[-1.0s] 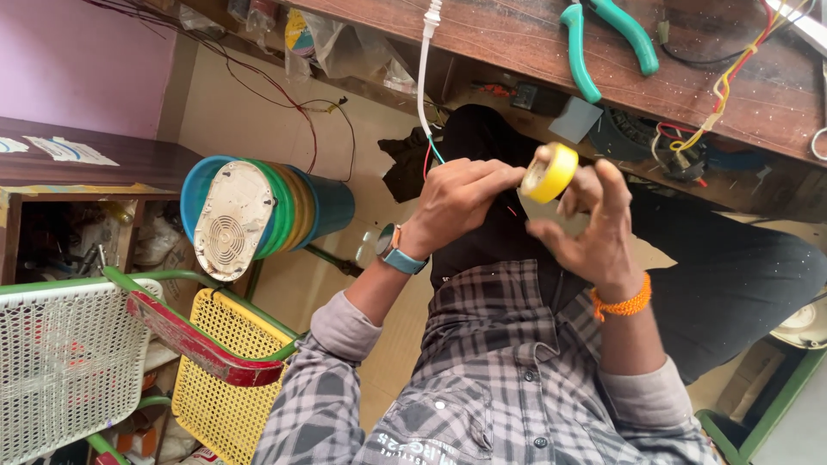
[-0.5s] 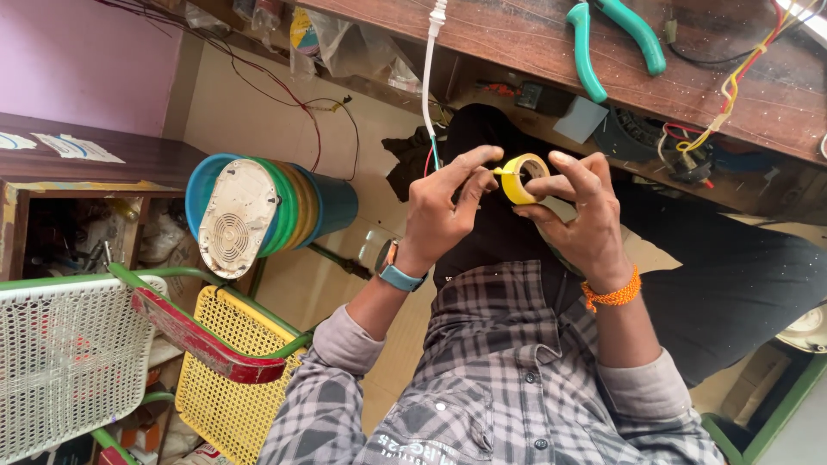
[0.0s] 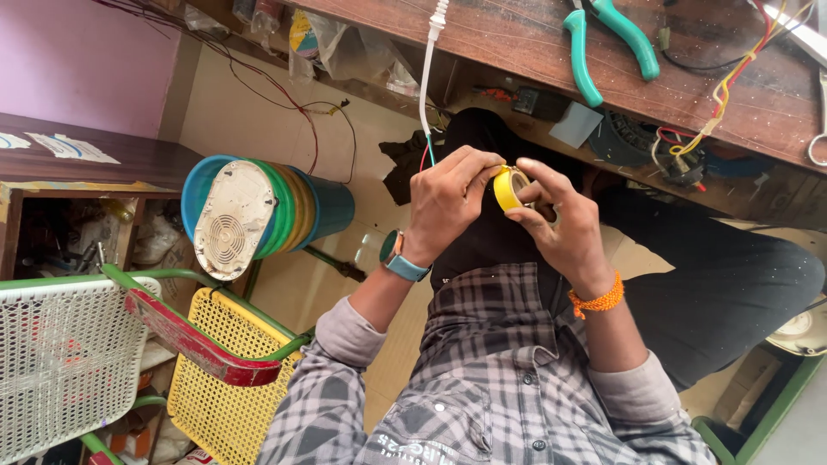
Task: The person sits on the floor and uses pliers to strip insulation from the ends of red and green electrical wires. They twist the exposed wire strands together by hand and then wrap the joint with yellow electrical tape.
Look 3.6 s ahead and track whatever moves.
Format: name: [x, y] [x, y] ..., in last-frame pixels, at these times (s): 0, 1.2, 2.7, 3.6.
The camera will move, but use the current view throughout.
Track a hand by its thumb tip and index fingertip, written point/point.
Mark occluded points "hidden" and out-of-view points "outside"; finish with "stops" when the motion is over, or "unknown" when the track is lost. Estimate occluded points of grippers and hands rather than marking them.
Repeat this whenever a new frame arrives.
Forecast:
yellow electrical tape roll: [513, 190] [521, 175] [516, 181] [532, 170]
left hand: [495, 165]/[497, 159] [503, 187]/[506, 158] [497, 178]/[499, 168] [503, 195]/[507, 189]
right hand: [506, 214]/[531, 156] [516, 202]/[538, 148] [511, 208]/[534, 157] [509, 221]/[531, 132]

